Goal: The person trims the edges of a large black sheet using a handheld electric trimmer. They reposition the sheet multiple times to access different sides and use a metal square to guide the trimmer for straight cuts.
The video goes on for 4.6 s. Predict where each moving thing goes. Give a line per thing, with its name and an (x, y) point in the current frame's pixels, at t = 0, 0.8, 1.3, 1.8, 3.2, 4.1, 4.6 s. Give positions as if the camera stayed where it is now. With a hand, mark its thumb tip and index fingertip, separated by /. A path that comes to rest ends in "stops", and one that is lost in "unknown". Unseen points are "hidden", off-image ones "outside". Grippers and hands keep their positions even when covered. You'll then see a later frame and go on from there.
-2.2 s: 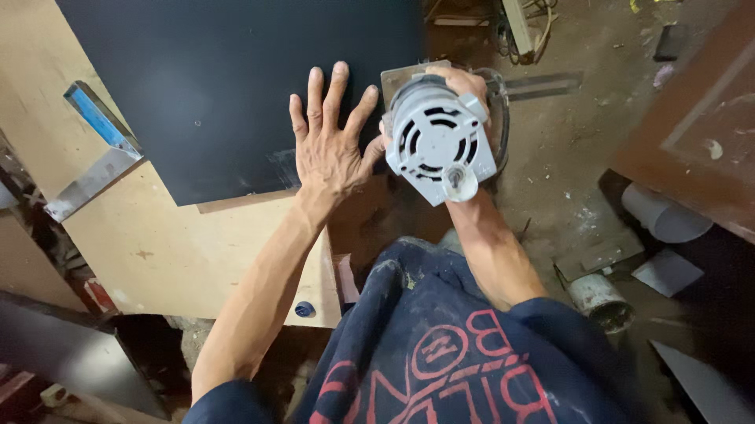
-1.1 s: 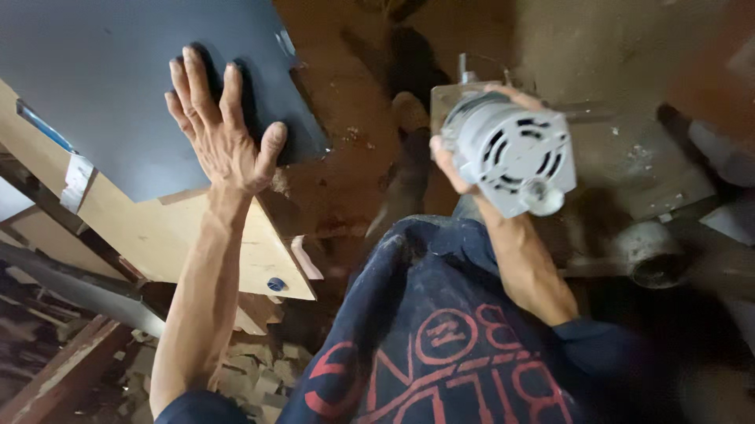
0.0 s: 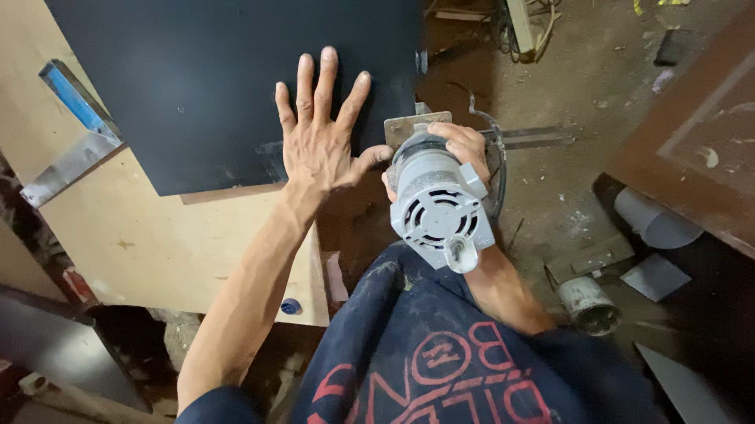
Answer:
gray handheld electric trimmer: (433, 194) (550, 188) (512, 228) (443, 213) (475, 232) (420, 150) (419, 99)
left hand: (394, 150)/(364, 74) (380, 126)/(360, 77) (393, 168)/(351, 75) (395, 163)/(355, 77) (396, 168)/(353, 74) (378, 132)/(359, 77) (390, 147)/(362, 77)
right hand: (379, 181)/(455, 149) (488, 165)/(568, 142) (470, 216)/(543, 197) (407, 195)/(466, 174) (441, 218)/(503, 195) (397, 123)/(446, 98) (395, 71)/(442, 41)

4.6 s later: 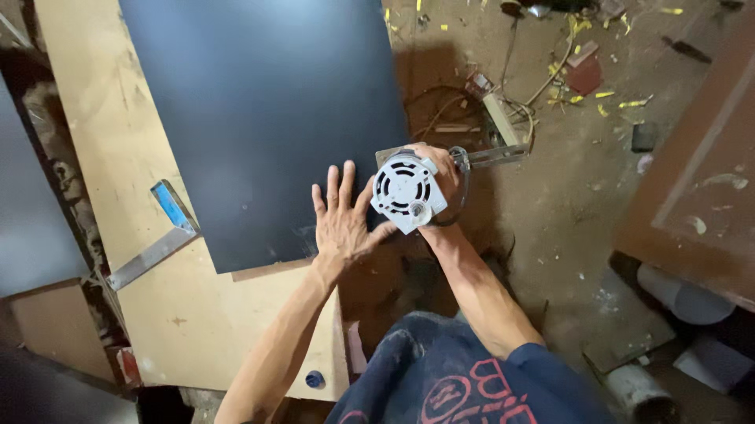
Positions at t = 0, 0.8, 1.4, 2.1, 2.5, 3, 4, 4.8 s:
gray handheld electric trimmer: (407, 185) (406, 160) (403, 133) (365, 81) (322, 46) (314, 14) outside outside
left hand: (396, 223)/(372, 175) (397, 221)/(365, 167) (394, 190)/(356, 140) (394, 189)/(354, 140) (403, 179)/(353, 126) (394, 143)/(363, 89) (383, 59)/(345, 15) (371, 4)/outside
right hand: (390, 169)/(417, 150) (381, 146)/(400, 132) (375, 122)/(387, 111) (361, 93)/(363, 86) (340, 66)/(348, 60) (331, 37)/(338, 27) outside outside

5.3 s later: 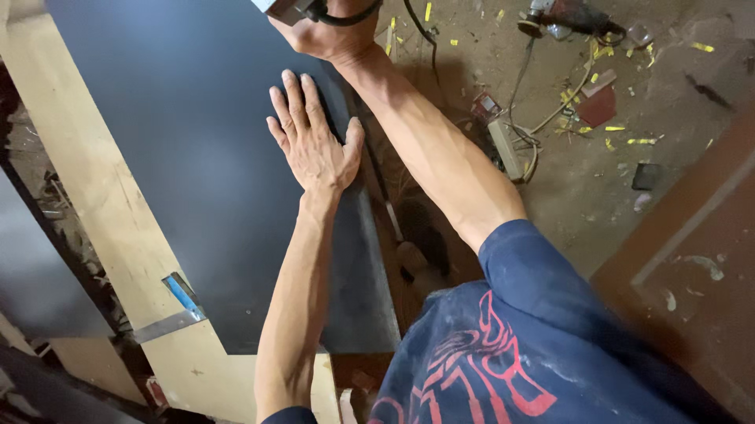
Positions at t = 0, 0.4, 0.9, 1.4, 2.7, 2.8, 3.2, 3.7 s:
left hand: (356, 123)/(302, 77) (347, 83)/(286, 30) (334, 38)/outside outside outside outside outside outside

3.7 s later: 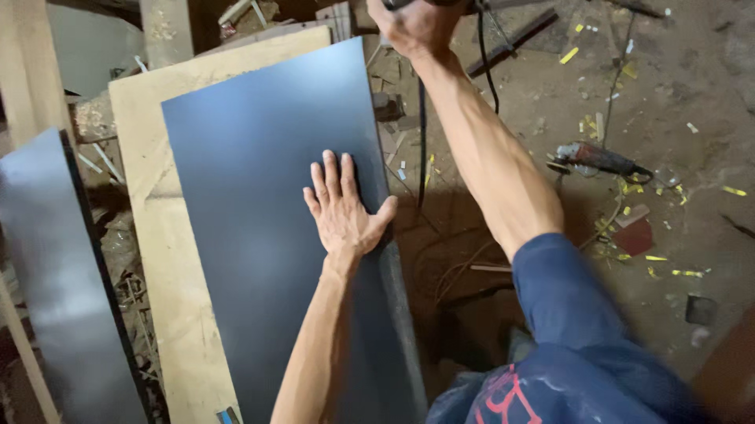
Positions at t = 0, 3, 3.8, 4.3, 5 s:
gray handheld electric trimmer: (419, 4) outside outside outside outside
left hand: (393, 202)/(342, 155) outside outside outside outside
right hand: outside/(401, 2) outside outside outside unknown

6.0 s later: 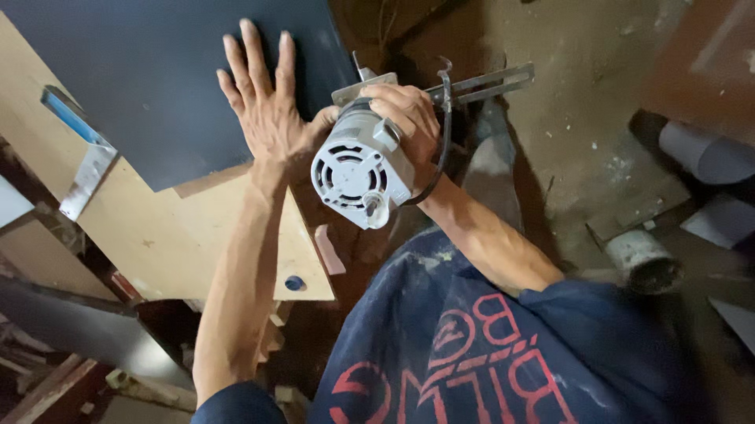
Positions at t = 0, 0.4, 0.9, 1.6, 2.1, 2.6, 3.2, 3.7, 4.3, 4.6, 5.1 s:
gray handheld electric trimmer: (362, 159) (331, 90) outside outside hidden outside outside outside outside outside outside
left hand: (342, 106)/(282, 37) (312, 72)/(278, 17) outside outside outside outside outside outside outside outside outside
right hand: (350, 140)/(377, 104) (313, 73)/(343, 16) outside unknown

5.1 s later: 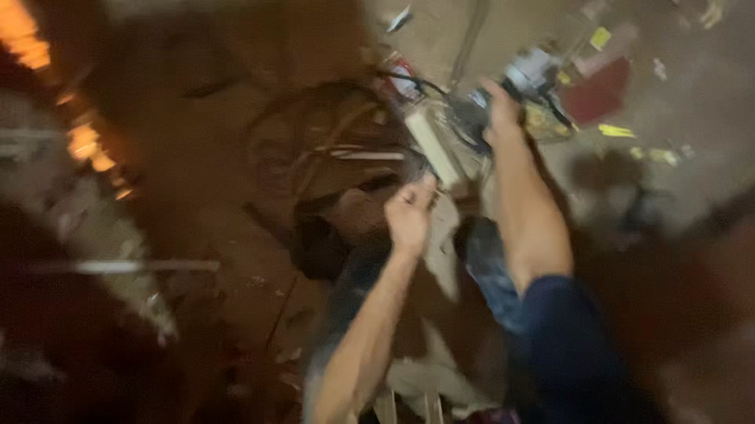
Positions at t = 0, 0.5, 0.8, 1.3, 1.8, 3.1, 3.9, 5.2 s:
gray handheld electric trimmer: (516, 85) (507, 98) stops
left hand: (432, 182)/(437, 195) (329, 368)/(347, 351) outside unknown
right hand: (488, 82)/(507, 99) (371, 227)/(376, 230) outside unknown

